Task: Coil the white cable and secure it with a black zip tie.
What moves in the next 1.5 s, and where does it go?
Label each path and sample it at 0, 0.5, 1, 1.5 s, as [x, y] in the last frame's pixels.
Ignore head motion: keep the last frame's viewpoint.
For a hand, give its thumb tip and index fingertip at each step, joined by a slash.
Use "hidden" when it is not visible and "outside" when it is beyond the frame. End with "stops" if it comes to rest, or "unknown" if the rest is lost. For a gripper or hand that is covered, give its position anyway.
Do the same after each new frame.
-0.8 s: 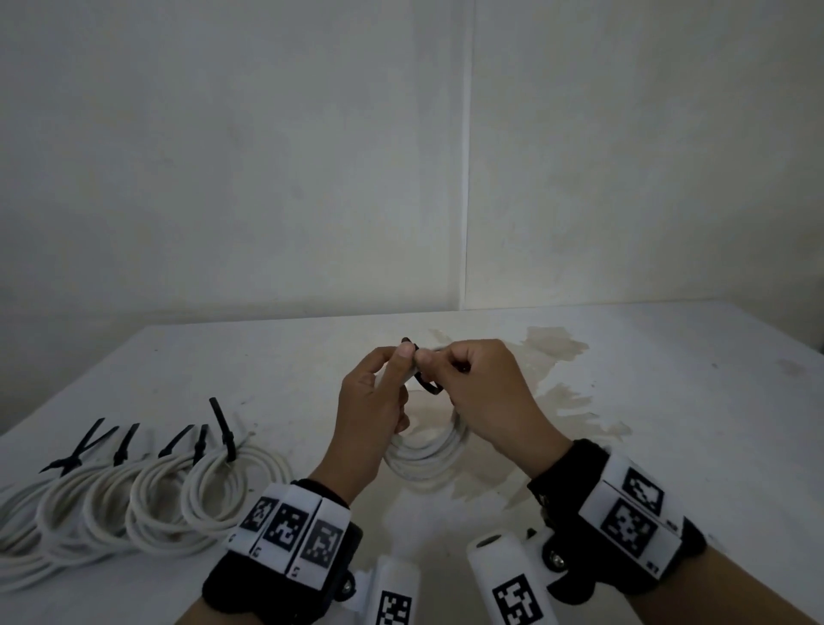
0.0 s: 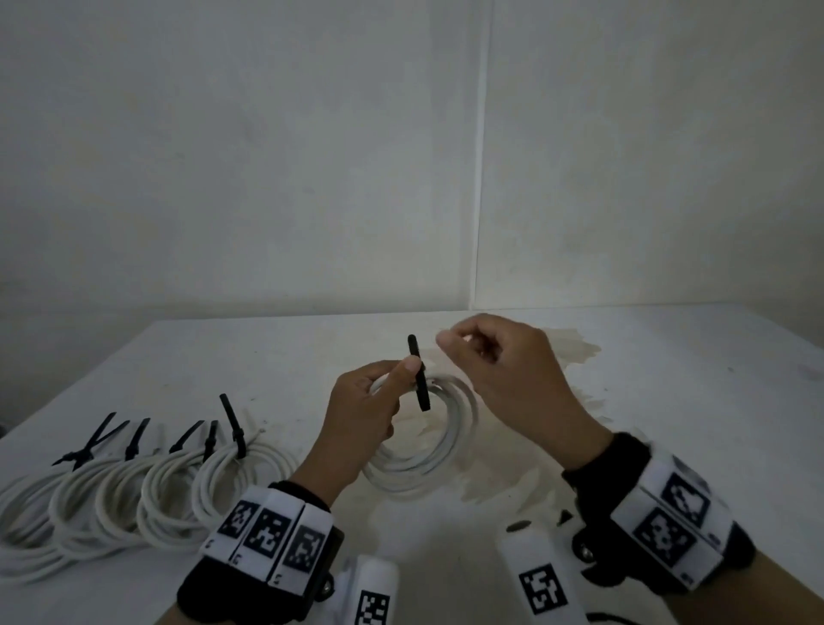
coiled white cable: [420, 433] [438, 448] [438, 443] [429, 451]
black zip tie: [420, 375] [438, 386] [438, 378] [440, 370]
left hand: [413, 356]/[428, 377] [439, 365]/[452, 384] [439, 361]/[447, 397] [439, 367]/[444, 401]
right hand: [434, 335]/[438, 349] [427, 330]/[429, 349] [439, 315]/[436, 332] [444, 299]/[437, 319]

